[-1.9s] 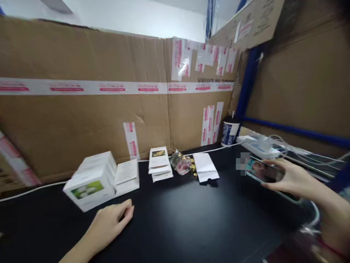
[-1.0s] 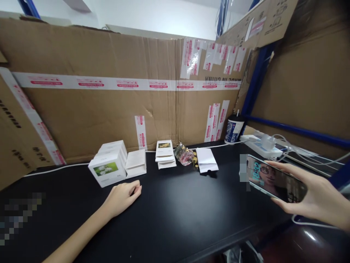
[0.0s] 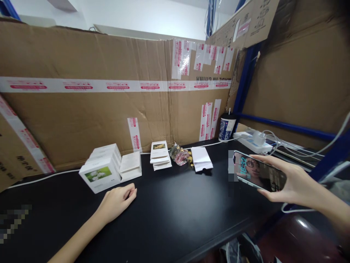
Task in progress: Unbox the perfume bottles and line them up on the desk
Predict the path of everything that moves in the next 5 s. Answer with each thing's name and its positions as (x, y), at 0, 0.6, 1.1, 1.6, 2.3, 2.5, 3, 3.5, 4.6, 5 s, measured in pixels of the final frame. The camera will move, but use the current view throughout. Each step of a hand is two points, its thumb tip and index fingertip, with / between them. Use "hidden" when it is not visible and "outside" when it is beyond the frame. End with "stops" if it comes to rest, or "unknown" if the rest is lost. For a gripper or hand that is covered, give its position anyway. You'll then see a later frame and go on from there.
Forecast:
smartphone: (259, 173) (249, 153) (236, 154) (235, 153) (232, 156) stops
left hand: (134, 190)/(126, 198) (134, 190)/(126, 198) (134, 190)/(128, 198) (134, 190)/(129, 199) (134, 195)/(130, 204) (134, 197)/(130, 205) (134, 197)/(131, 205) (135, 197)/(131, 205) (133, 195)/(133, 200) (110, 174)/(98, 161)
right hand: (260, 185)/(252, 157) (247, 162)/(251, 154) (231, 153)/(242, 157) (228, 148)/(235, 146) (167, 154)/(165, 154) (165, 161)/(164, 160) (169, 161)/(165, 160) (167, 160)/(167, 158) (189, 147)/(188, 140) (185, 150)/(183, 145)

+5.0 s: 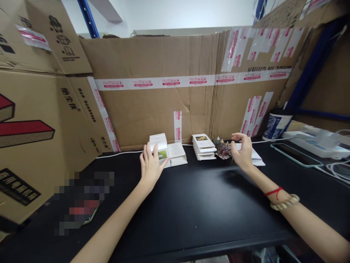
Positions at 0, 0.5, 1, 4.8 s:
white perfume box with green flower picture: (160, 157) (173, 163) (182, 175) (183, 178)
left hand: (166, 156)/(157, 144) (173, 165)/(176, 160) (190, 182)/(199, 172) unknown
right hand: (234, 142)/(232, 137) (212, 156)/(210, 155) (196, 183)/(196, 180) (196, 184)/(196, 177)

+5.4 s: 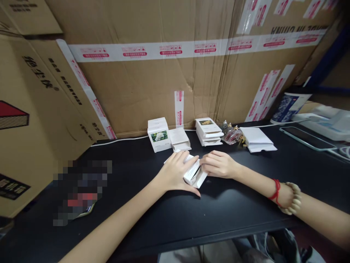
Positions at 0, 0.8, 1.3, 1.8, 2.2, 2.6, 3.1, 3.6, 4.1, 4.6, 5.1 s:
white perfume box with green flower picture: (185, 167) (180, 166) (182, 166) (183, 166) (183, 166) (182, 167) (183, 167) (184, 168) (181, 168) (180, 169) (175, 167)
left hand: (201, 196)/(198, 159) (194, 175)/(197, 169) (196, 178)/(192, 182) (201, 182)/(194, 180) (202, 189)/(192, 185) (191, 182)/(202, 171) (190, 169)/(193, 158) (191, 167)/(190, 160) (190, 164)/(187, 160) (188, 178)/(190, 160) (192, 190)/(189, 160)
right hand: (204, 170)/(205, 170) (200, 171)/(200, 167) (199, 171)/(204, 167) (200, 175)/(202, 168) (201, 173)/(202, 168) (200, 167)/(201, 165) (199, 171)/(204, 173) (197, 173)/(197, 167) (191, 182)/(188, 166) (199, 180)/(194, 172) (199, 175)/(201, 175)

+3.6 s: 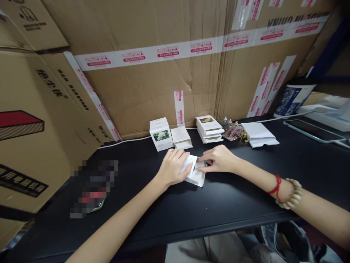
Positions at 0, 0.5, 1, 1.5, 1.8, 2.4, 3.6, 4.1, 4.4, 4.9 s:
white perfume box with green flower picture: (185, 164) (182, 164) (181, 165) (177, 164) (171, 163) (167, 163) (155, 164) stops
white cardboard box insert: hidden (196, 166) (190, 165) (190, 167) (195, 166) (203, 159) (216, 183) (217, 183) (215, 180) (212, 176)
pale green glass perfume bottle: hidden hidden hidden hidden hidden hidden (205, 163) (206, 165) (210, 152) (208, 152)
silver perfume cap: hidden hidden hidden hidden hidden hidden (190, 166) (194, 168) (201, 150) (208, 141)
left hand: (192, 163)/(191, 156) (191, 161)/(188, 157) (190, 174)/(191, 157) (193, 185)/(190, 157) (191, 182)/(186, 156) (186, 174)/(183, 153) (218, 216)/(217, 214) (216, 208)/(220, 205) (215, 206)/(214, 200) (209, 197)/(203, 193)
right hand: (198, 169)/(198, 164) (192, 177)/(189, 162) (200, 175)/(195, 168) (200, 171)/(202, 171) (212, 169)/(212, 168) (217, 145)/(213, 152) (203, 176)/(194, 163) (200, 171)/(195, 166) (201, 156)/(200, 153) (202, 147)/(205, 145)

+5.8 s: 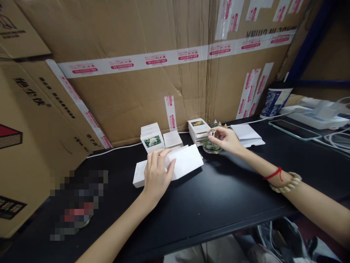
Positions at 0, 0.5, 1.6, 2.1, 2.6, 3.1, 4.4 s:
pale green glass perfume bottle: (212, 146) (214, 150) (207, 169) (197, 175) stops
silver perfume cap: (212, 134) (215, 138) (209, 155) (199, 163) (198, 160) (196, 160) (198, 151)
left hand: (172, 160)/(172, 152) (195, 190)/(197, 188) (196, 180)/(195, 168) (199, 181)/(195, 170) (197, 179)/(195, 165) stops
right hand: (208, 137)/(208, 134) (207, 140)/(213, 138) (201, 168)/(206, 161) (192, 176)/(194, 166) (195, 171)/(188, 159) (197, 166)/(188, 155) (199, 157)/(195, 145)

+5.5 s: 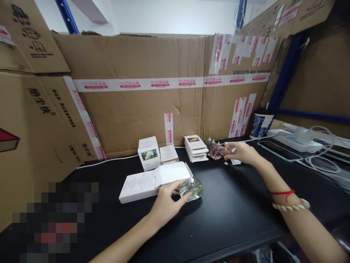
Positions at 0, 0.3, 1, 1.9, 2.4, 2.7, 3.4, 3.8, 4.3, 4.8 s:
pale green glass perfume bottle: (191, 190) (191, 190) (190, 189) (191, 190) (191, 190) (191, 190) (198, 183) (212, 169) (220, 165) (223, 162)
silver perfume cap: (226, 161) (223, 170) hidden (225, 149) hidden hidden hidden hidden hidden hidden
left hand: (189, 193)/(190, 182) (189, 193)/(190, 183) (188, 193)/(189, 182) (186, 195)/(187, 182) (186, 197)/(188, 183) (186, 196)/(188, 181) (187, 200)/(191, 195) (190, 205)/(195, 200) (191, 208)/(193, 206) (191, 208)/(194, 206)
right hand: (225, 157)/(226, 154) (227, 161)/(226, 159) (212, 179)/(212, 177) (224, 152)/(223, 148) (222, 162)/(226, 160) (224, 162)/(226, 160) (194, 191)/(190, 179) (205, 165)/(207, 164) (215, 155)/(214, 154) (219, 149)/(217, 145)

